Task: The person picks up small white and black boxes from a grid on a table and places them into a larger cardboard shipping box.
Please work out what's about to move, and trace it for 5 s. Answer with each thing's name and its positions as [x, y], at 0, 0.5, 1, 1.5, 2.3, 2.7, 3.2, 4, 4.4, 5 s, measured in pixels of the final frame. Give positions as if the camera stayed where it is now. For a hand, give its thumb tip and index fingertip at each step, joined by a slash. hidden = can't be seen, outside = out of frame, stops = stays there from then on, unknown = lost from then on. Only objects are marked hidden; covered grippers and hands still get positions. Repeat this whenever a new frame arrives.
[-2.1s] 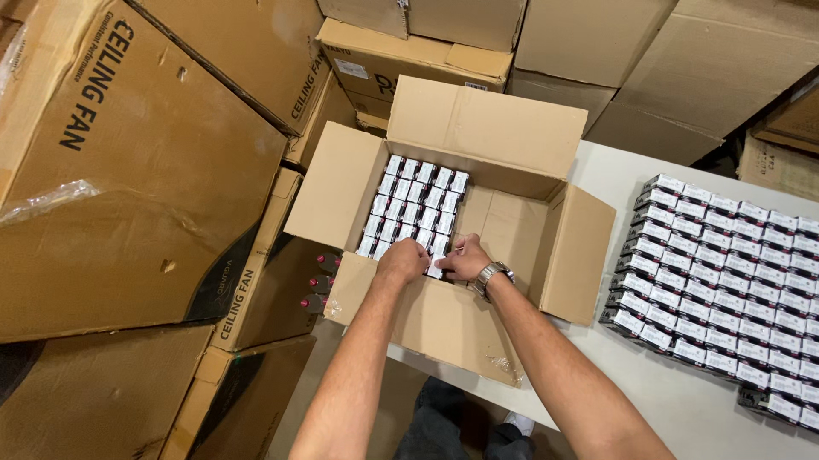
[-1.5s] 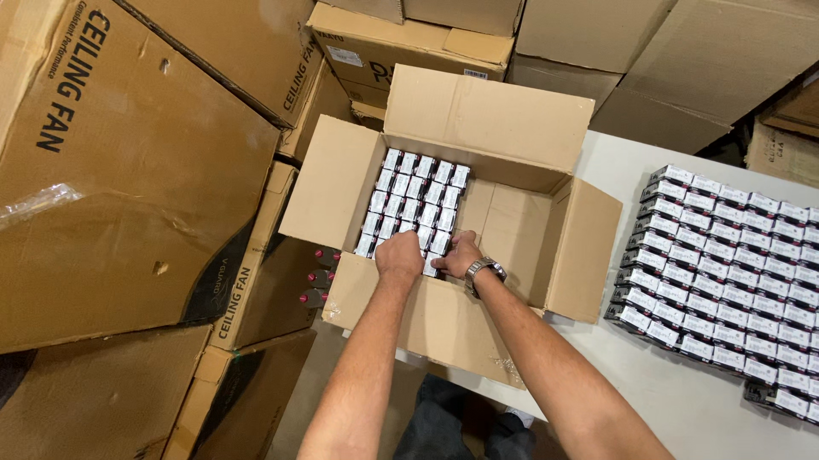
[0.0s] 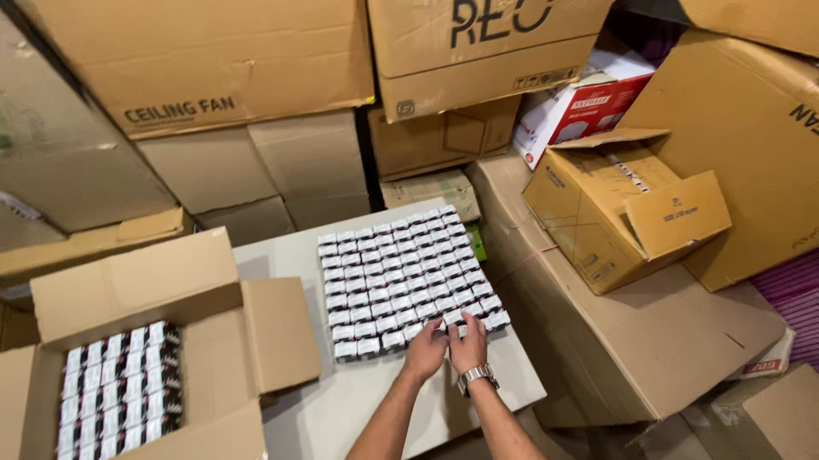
small white and black box: [458, 331] [462, 331] [469, 342] [401, 351] [153, 359] [166, 338] [170, 331] stops
left hand: [447, 336]/[444, 320] [465, 323]/[456, 322] [461, 332]/[462, 336] [386, 350]/[390, 346] [122, 376]/[124, 360] [141, 348]/[137, 341] [150, 339]/[151, 339] [204, 319]/[205, 313] [385, 326]/[385, 317] [479, 336]/[474, 319]
right hand: [452, 324]/[461, 312] [475, 321]/[469, 328] [468, 351]/[476, 327] [391, 354]/[394, 344] [136, 361]/[140, 345] [153, 335]/[157, 328] [156, 330]/[176, 323] [209, 313]/[207, 302] [392, 324]/[388, 315] [490, 336]/[496, 325]

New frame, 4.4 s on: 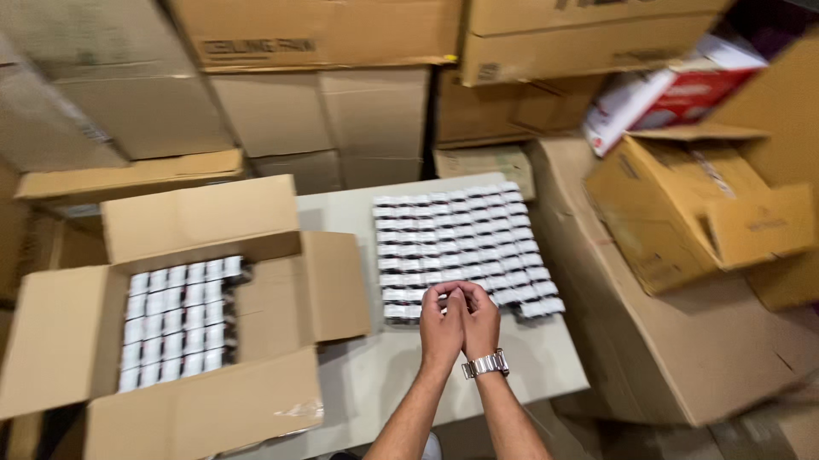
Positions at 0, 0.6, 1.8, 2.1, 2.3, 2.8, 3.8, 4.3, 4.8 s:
small white and black box: [532, 309] [530, 313] [329, 290] [235, 279] [220, 281] [231, 280] [230, 288] stops
left hand: [455, 295]/[454, 287] [535, 318]/[529, 301] [323, 305]/[314, 294] [217, 292]/[212, 283] [206, 295]/[198, 285] [211, 284]/[210, 287] [284, 287]/[287, 278] [515, 301]/[517, 298] [559, 298]/[551, 300]
right hand: [458, 294]/[454, 285] [543, 321]/[549, 310] [330, 302]/[336, 287] [228, 290]/[232, 271] [213, 282]/[209, 266] [226, 287]/[226, 268] [293, 273]/[291, 273] [522, 296]/[515, 298] [558, 314]/[568, 304]

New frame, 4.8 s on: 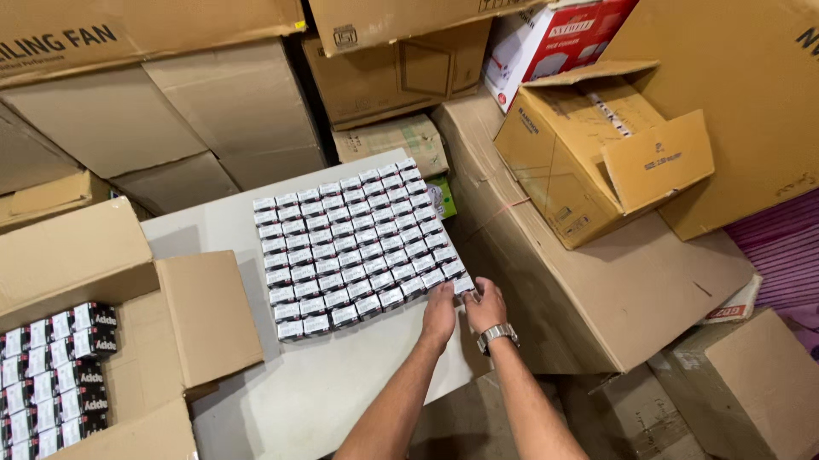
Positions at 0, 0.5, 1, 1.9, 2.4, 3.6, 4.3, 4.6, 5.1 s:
small white and black box: [463, 285] [441, 308] [286, 324] [109, 359] [113, 360] [102, 358] stops
small white and black box: [290, 330] [290, 330] [290, 330] [290, 330] [290, 330] [293, 327] [284, 349] [160, 367] [44, 397]
left hand: [451, 281]/[451, 282] [426, 298]/[433, 303] [254, 353]/[262, 333] [60, 390]/[52, 382] [51, 384]/[36, 392] [276, 339]/[275, 318] [259, 368]/[261, 349] [118, 405]/[113, 383] outside
right hand: [465, 293]/[476, 279] [447, 304]/[447, 295] [265, 344]/[270, 326] [58, 373]/[57, 358] [59, 375]/[86, 332] [297, 346]/[300, 324] [277, 362]/[286, 344] [143, 391]/[143, 361] [7, 424]/outside

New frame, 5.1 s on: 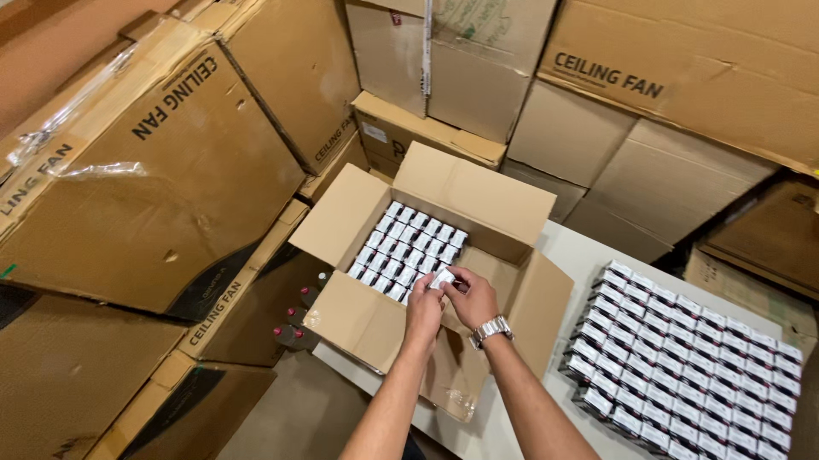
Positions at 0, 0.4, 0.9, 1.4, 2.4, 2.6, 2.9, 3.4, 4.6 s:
small white and black box: [598, 402] [598, 402] [598, 402] [598, 402] [600, 399] [600, 405] [589, 376] [476, 312] [423, 311]
left hand: [438, 292]/[434, 275] [417, 264]/[412, 276] [412, 267]/[410, 283] [496, 300]/[494, 290] [604, 413]/[592, 389] [600, 411]/[592, 397] [584, 389]/[576, 376] [466, 321]/[457, 313] [414, 293]/[410, 294]
right hand: [443, 287]/[447, 267] [429, 288]/[441, 279] [433, 295]/[453, 276] [498, 306]/[502, 296] [612, 421]/[621, 408] [609, 421]/[619, 412] [599, 397]/[614, 382] [479, 314]/[485, 297] [426, 311]/[448, 293]

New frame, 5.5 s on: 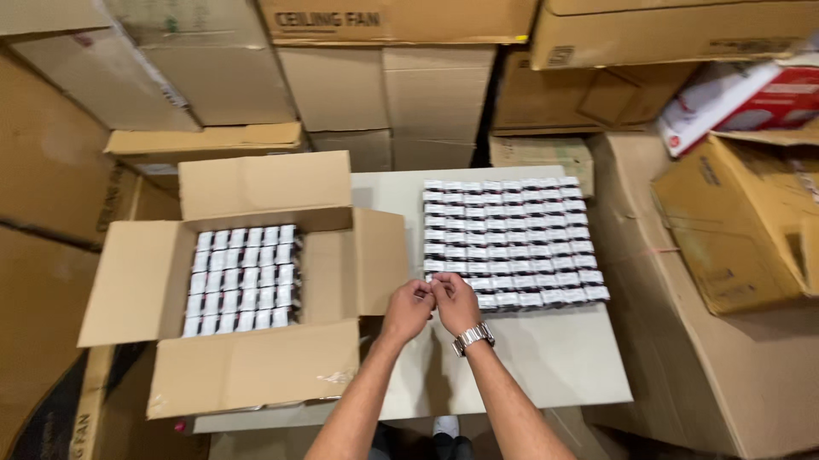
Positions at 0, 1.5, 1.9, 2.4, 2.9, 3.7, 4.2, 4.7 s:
small white and black box: [485, 300] [471, 317] [394, 293] [309, 255] [304, 238] stops
left hand: [430, 297]/[433, 293] [473, 331]/[471, 317] [393, 315]/[385, 294] [297, 278]/[290, 256] [292, 248]/[275, 238] [289, 239]/[270, 231] [301, 235]/[286, 226] [423, 276]/[422, 260]
right hand: [435, 282]/[433, 277] [476, 329]/[481, 312] [397, 305]/[401, 285] [304, 263]/[305, 242] [298, 233]/[297, 220] [299, 234]/[312, 233] [315, 236]/[319, 234] [424, 266]/[422, 265]

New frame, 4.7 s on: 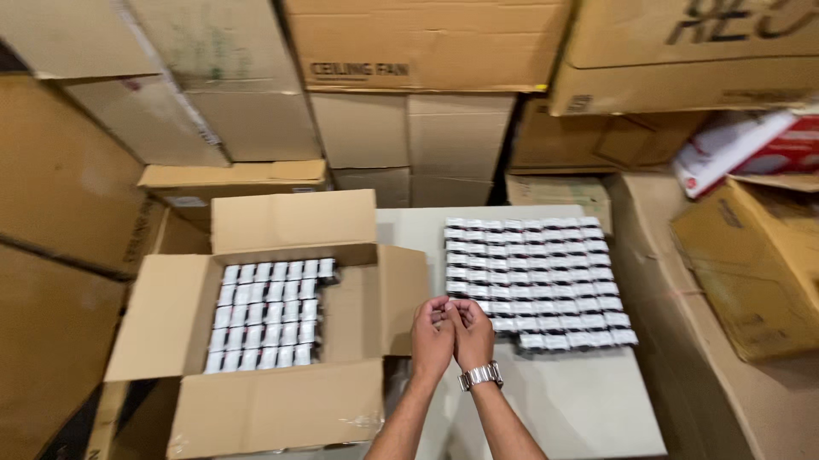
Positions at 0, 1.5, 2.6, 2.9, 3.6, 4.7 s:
small white and black box: [531, 341] [522, 366] [322, 292] [314, 288] [309, 288] [337, 298]
left hand: [448, 316]/[447, 300] [526, 382]/[520, 355] [322, 306]/[310, 297] [313, 302]/[294, 293] [321, 304]/[300, 292] [557, 357]/[551, 347]
right hand: [449, 306]/[446, 304] [529, 375]/[535, 364] [321, 293]/[319, 281] [319, 289]/[321, 278] [316, 290]/[329, 282] [558, 353]/[562, 344]

